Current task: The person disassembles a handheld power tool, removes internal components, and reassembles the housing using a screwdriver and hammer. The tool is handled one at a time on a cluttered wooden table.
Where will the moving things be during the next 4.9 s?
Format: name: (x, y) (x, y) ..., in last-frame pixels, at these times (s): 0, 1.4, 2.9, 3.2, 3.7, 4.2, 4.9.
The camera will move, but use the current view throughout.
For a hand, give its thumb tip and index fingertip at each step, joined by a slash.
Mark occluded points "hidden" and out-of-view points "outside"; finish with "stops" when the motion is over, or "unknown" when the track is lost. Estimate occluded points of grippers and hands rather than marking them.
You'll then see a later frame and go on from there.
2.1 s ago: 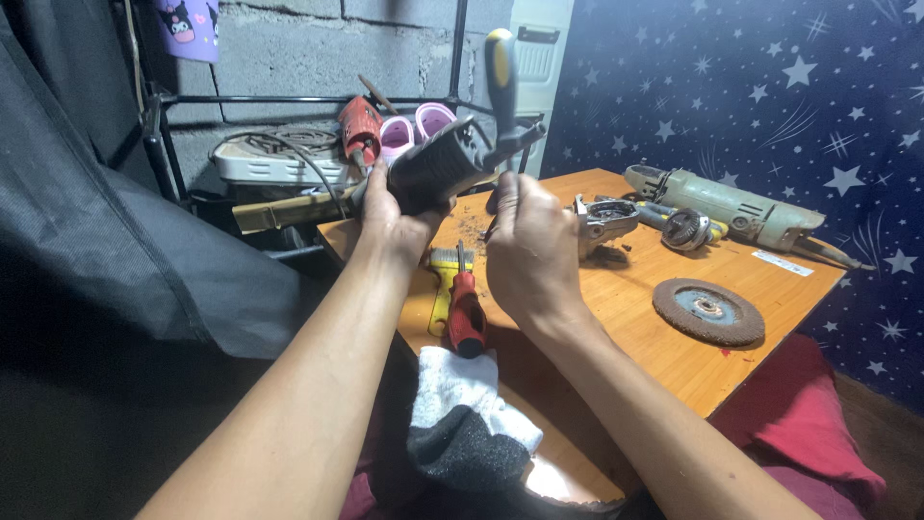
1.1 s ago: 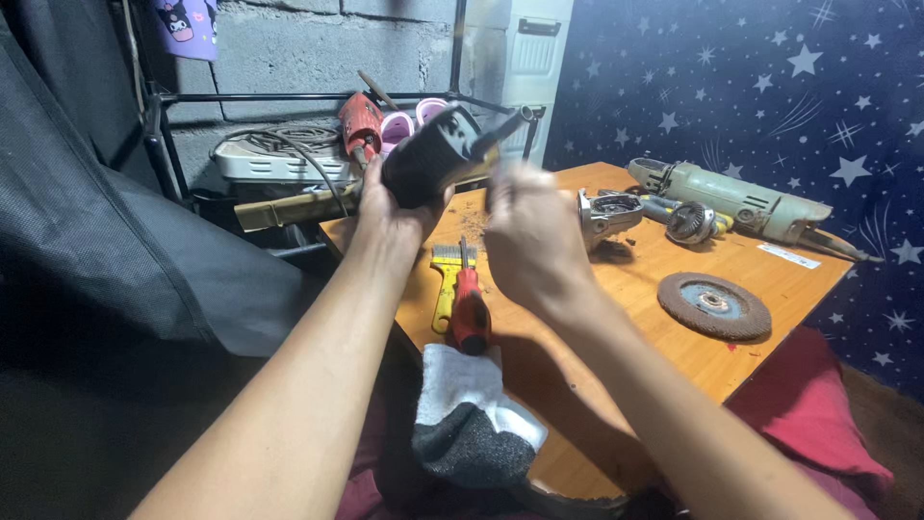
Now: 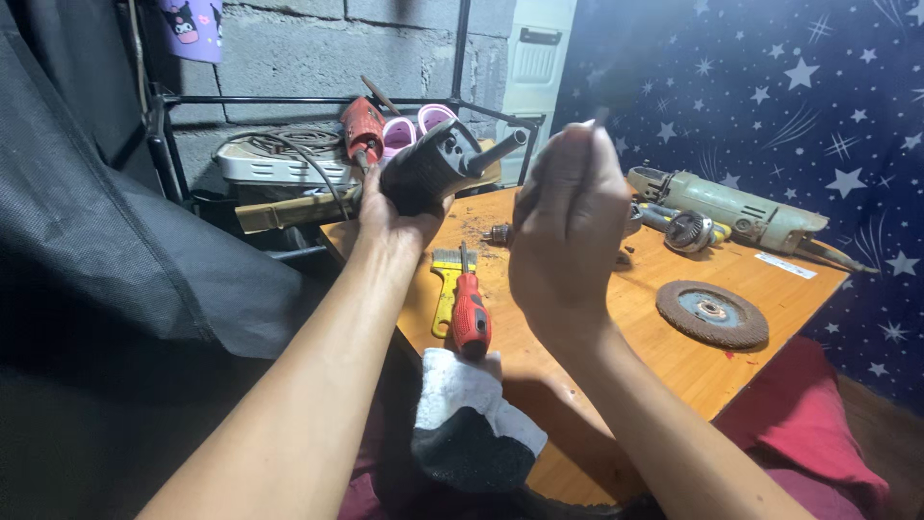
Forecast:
dark grey angle grinder housing: (427, 168) (419, 202) (437, 174) (433, 164) (439, 169) (466, 160) (481, 180)
left hand: (381, 157)/(402, 146) (385, 149)/(408, 160) (413, 102)/(448, 111) (405, 79)/(430, 97) (440, 78)/(439, 83) (452, 52)/(434, 37) (482, 99)/(500, 59)
right hand: (565, 161)/(539, 194) (572, 272)/(588, 269) (468, 273)/(489, 277) (448, 254)/(482, 232) (435, 224)/(449, 219) (475, 215)/(464, 187) (467, 241)/(464, 218)

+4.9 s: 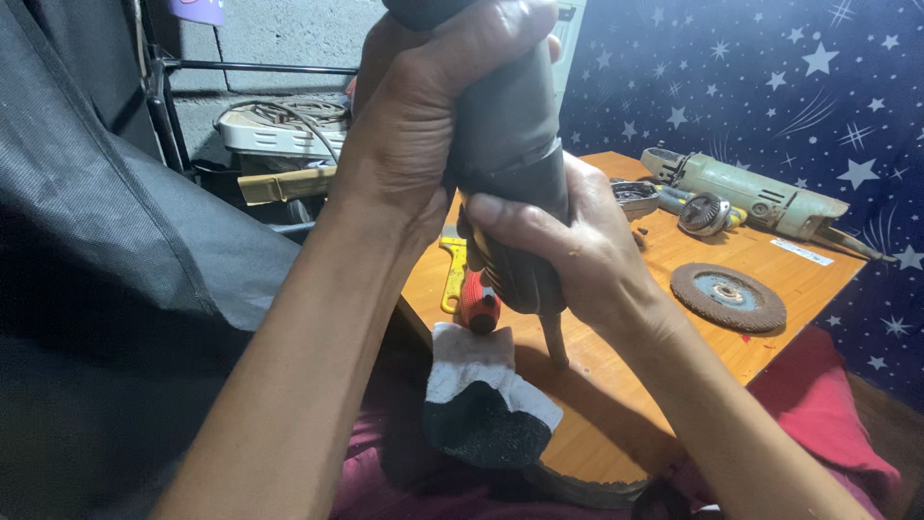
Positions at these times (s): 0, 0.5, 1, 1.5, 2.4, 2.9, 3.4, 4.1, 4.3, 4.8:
dark grey angle grinder housing: (505, 144) (504, 146) (469, 175) (473, 241) (404, 256) (445, 212) (424, 189) (481, 217) (499, 217) (502, 180)
left hand: (519, 49)/(534, 9) (516, 33)/(510, 23) (437, 98)/(415, 76) (420, 239)/(411, 201) (318, 233)/(324, 222) (353, 149)/(361, 171) (324, 122)/(350, 144) (384, 169)/(408, 207) (398, 170)/(442, 220) (374, 122)/(421, 155)
right hand: (488, 210)/(480, 189) (465, 214)/(487, 197) (482, 266)/(496, 206) (485, 289)/(495, 216) (473, 297)/(463, 248) (468, 272)/(483, 202) (547, 110)/(544, 98) (575, 127)/(545, 168) (601, 126)/(579, 162) (632, 115)/(568, 147)

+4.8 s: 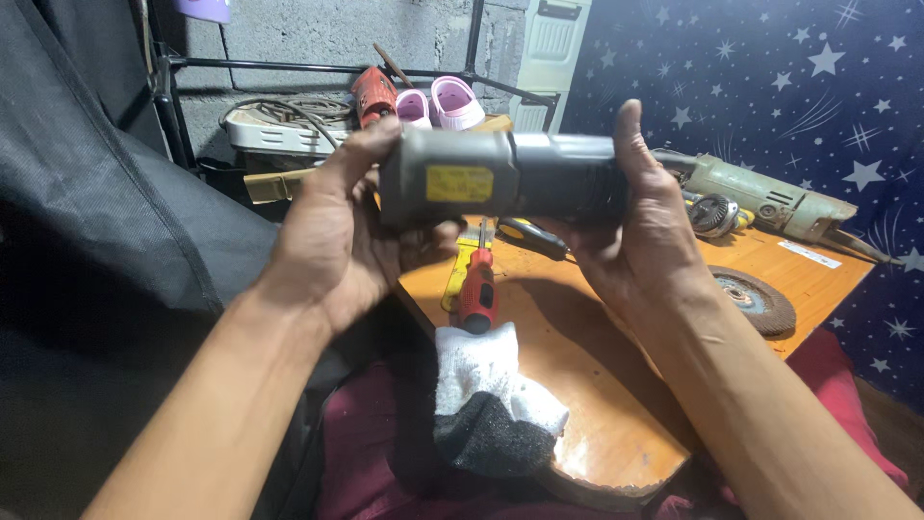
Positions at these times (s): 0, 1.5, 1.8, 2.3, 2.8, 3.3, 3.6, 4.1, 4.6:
dark grey angle grinder housing: (508, 176) (420, 189) (425, 194) (429, 197) (423, 197) (430, 199) (428, 201) (428, 198) (427, 191)
left hand: (380, 117)/(427, 151) (394, 142)/(447, 178) (399, 145)/(445, 175) (404, 147)/(448, 178) (396, 148)/(443, 181) (404, 148)/(450, 183) (402, 151)/(450, 183) (400, 151)/(449, 178) (396, 148)/(450, 174)
right hand: (641, 110)/(575, 143) (595, 230)/(596, 222) (584, 239)/(583, 231) (569, 247)/(567, 238) (586, 234)/(587, 227) (582, 218)/(593, 204) (600, 221)/(591, 213) (573, 231)/(576, 229) (592, 236)/(583, 239)

